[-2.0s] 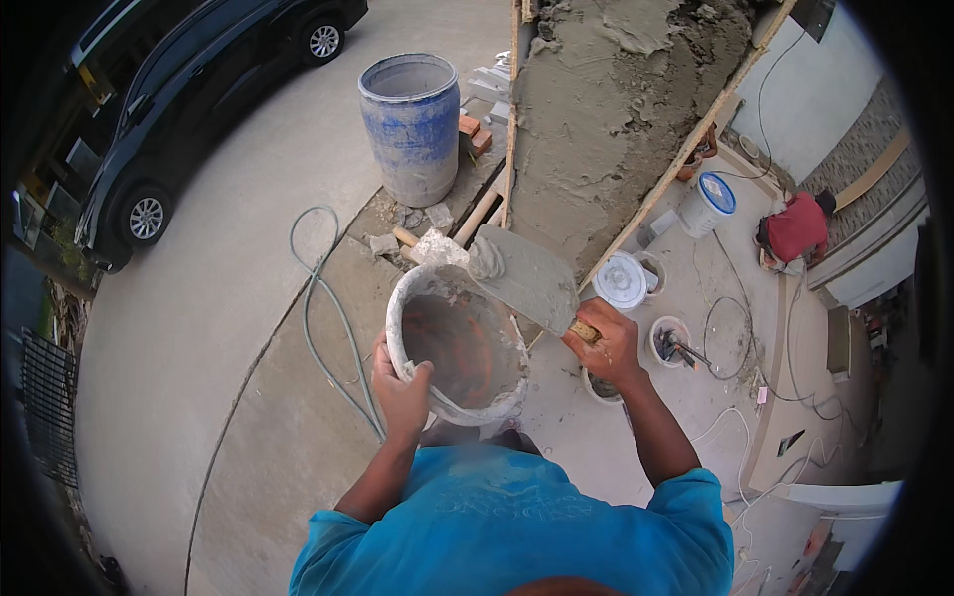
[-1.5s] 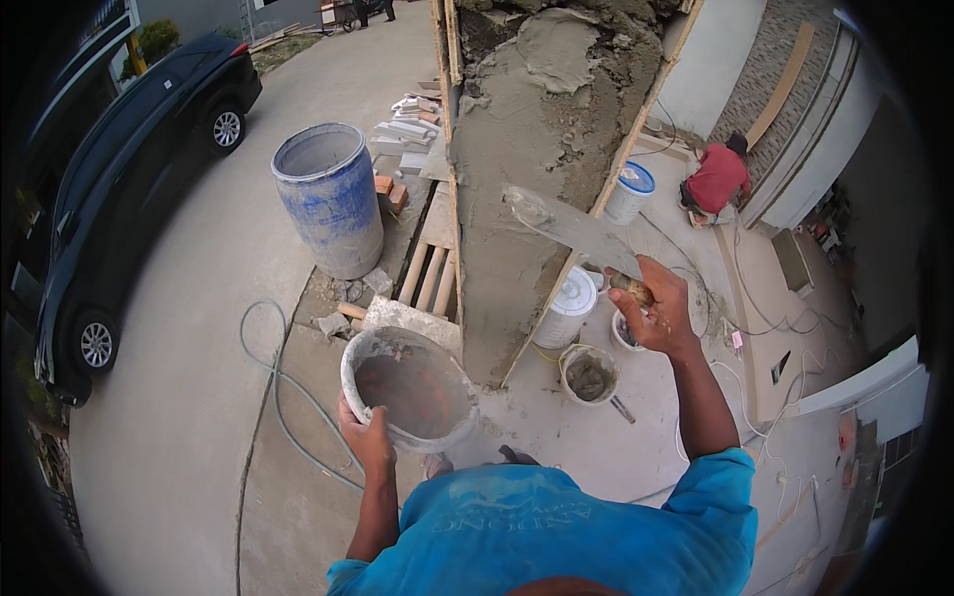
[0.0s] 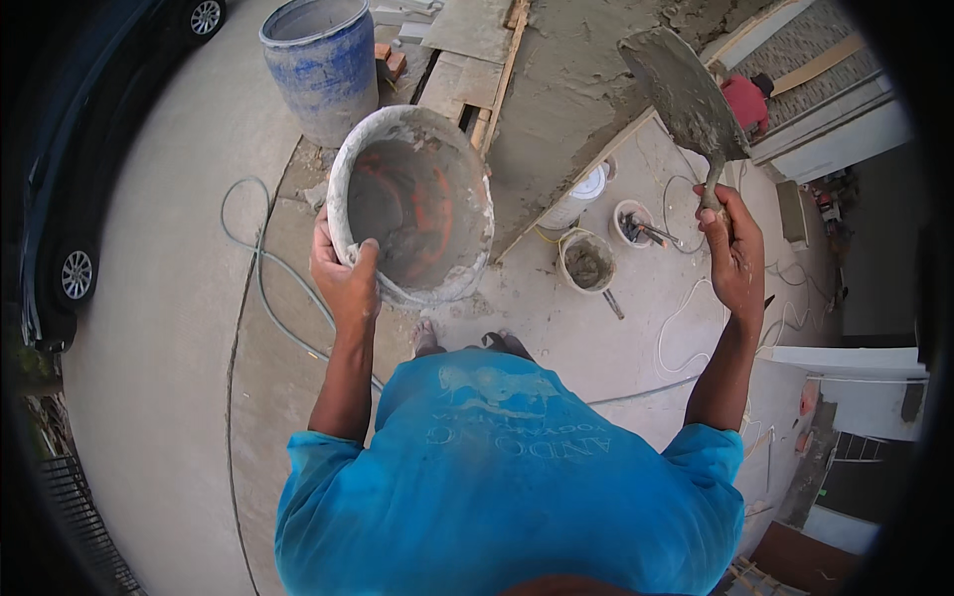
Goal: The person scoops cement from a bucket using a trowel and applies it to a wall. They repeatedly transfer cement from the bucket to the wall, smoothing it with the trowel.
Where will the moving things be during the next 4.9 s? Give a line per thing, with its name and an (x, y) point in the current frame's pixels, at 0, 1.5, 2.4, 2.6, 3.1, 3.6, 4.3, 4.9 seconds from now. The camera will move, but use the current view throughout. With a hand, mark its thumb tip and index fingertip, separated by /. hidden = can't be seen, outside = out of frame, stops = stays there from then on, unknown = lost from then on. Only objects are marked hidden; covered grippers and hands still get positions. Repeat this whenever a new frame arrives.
cement-crusted orange bucket: (410, 206) (448, 175) (417, 201) (422, 202) (420, 202) (413, 194) (415, 161) (414, 152)
steel trowel with wooden handle: (690, 107) (578, 136) outside outside outside (688, 42) (404, 197) (449, 121)
left hand: (369, 244)/(345, 208) (397, 232)/(356, 186) (376, 243)/(345, 203) (382, 244)/(354, 204) (382, 239)/(358, 199) (360, 232)/(340, 192) (356, 221)/(333, 176) (383, 228)/(374, 205)
right hand: (700, 211)/(695, 201) (623, 212)/(636, 181) (766, 1)/outside (783, 52)/(772, 44) (688, 58)/(682, 48) (671, 114)/(659, 102) (475, 253)/(457, 217) (486, 195)/(475, 155)

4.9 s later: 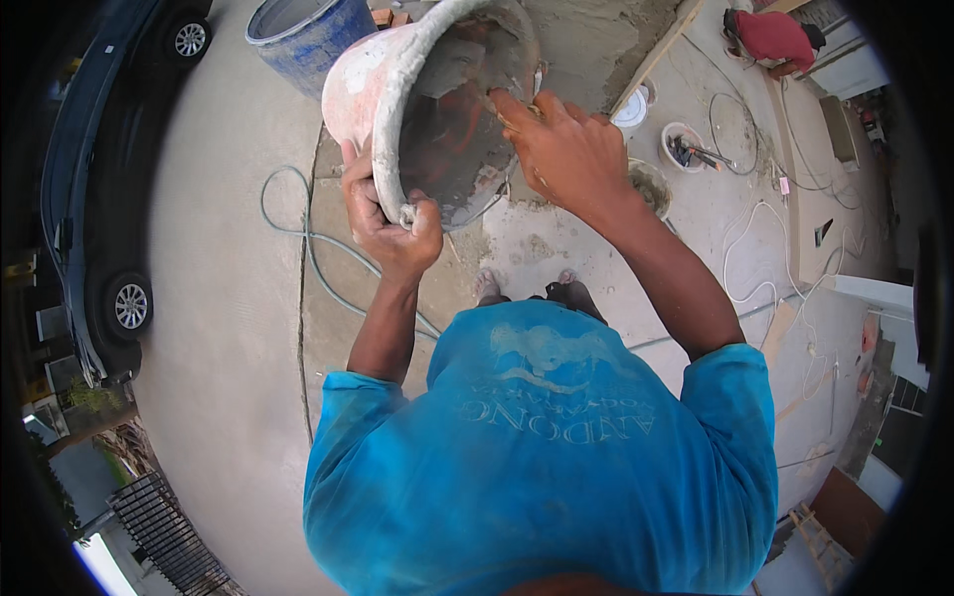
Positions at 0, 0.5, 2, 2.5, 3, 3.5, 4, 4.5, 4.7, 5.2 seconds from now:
cement-crusted orange bucket: (432, 112) (408, 110) (381, 167) (375, 125) (431, 144) (487, 189) (463, 171) (463, 123) (444, 130) (483, 133)
steel trowel with wooden handle: (465, 72) (467, 107) (596, 73) (526, 93) (521, 78) (607, 91) (622, 112) (455, 93) (508, 76) (472, 184)
left hand: (415, 197)/(400, 176) (377, 162)/(358, 147) (306, 212)/(296, 177) (411, 196)/(325, 153) (482, 239)/(412, 169) (445, 231)/(409, 186) (413, 233)/(374, 194) (421, 220)/(375, 181) (425, 215)/(399, 182) (455, 224)/(443, 197)
right hand: (522, 143)/(502, 102) (571, 170)/(550, 130) (673, 145)/(665, 122) (575, 150)/(577, 120) (565, 129)/(575, 111) (612, 154)/(614, 138) (621, 176)/(614, 164) (529, 161)/(514, 126) (605, 123)/(572, 86) (526, 226)/(502, 192)

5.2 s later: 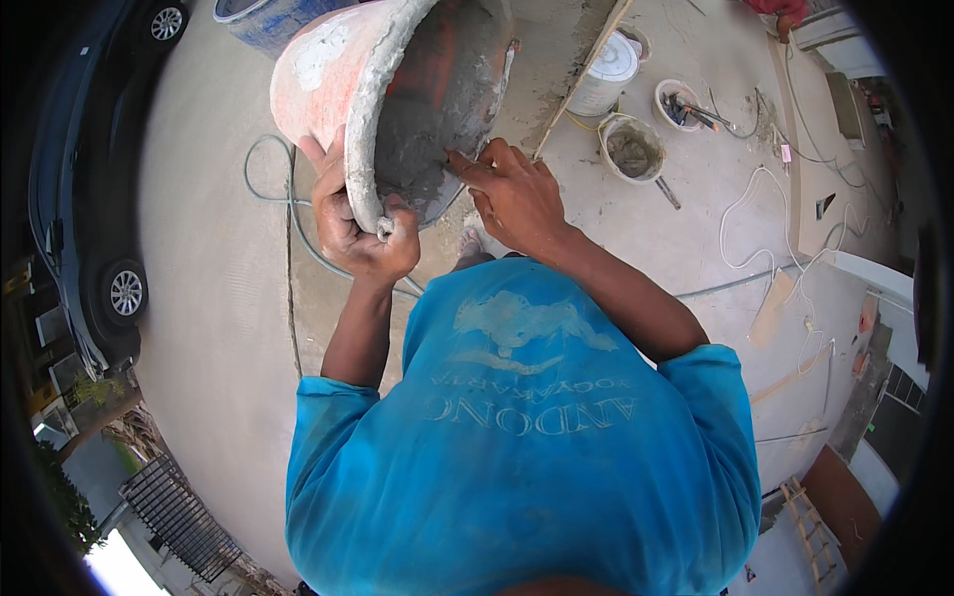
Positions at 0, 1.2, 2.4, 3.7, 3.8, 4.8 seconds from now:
cement-crusted orange bucket: (395, 101) (384, 184) (431, 226) (529, 16) (529, 16) hidden
steel trowel with wooden handle: (422, 149) outside (506, 229) (719, 370) (726, 367) (687, 240)
cement bucket with yellow handle: (632, 149) (632, 149) (632, 149) (632, 149) (632, 149) (630, 222)
left hand: (389, 199)/(369, 173) (359, 231)/(335, 215) (375, 224)/(370, 206) (511, 63)/(514, 80) (515, 81)/(517, 98) (636, 247)/(629, 224)
right hand: (484, 190)/(455, 155) outside (513, 330)/(531, 311) (669, 415)/(672, 426) (678, 413)/(681, 424) (716, 304)/(723, 285)

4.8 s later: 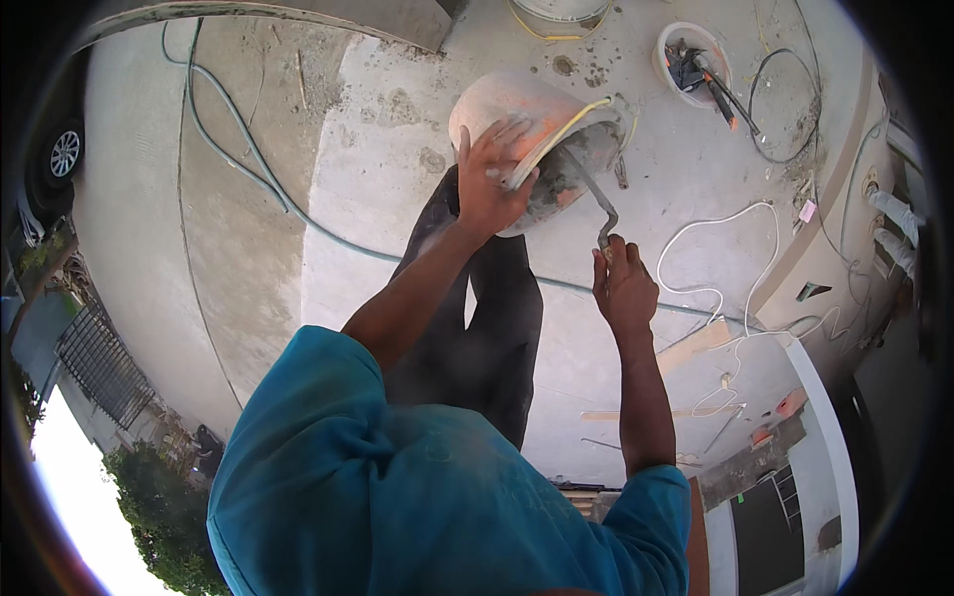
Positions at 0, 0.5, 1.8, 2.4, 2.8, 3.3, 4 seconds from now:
steel trowel with wooden handle: (590, 186) (310, 308) (96, 296) (65, 258) (75, 169) (64, 205) (87, 205)
cement bucket with yellow handle: (534, 149) (243, 377) (66, 351) (29, 282) (31, 225) (46, 220) (60, 212)
left hand: (532, 173)/(533, 150) (251, 387)/(238, 349) (81, 374)/(65, 338) (42, 315)/(28, 276) unknown
right hand: (596, 255)/(611, 242) (344, 353)/(366, 347) (127, 333)/(121, 308) (75, 289)/(92, 298) (90, 243)/(92, 220) (71, 244)/(83, 249) (88, 232)/(91, 246)

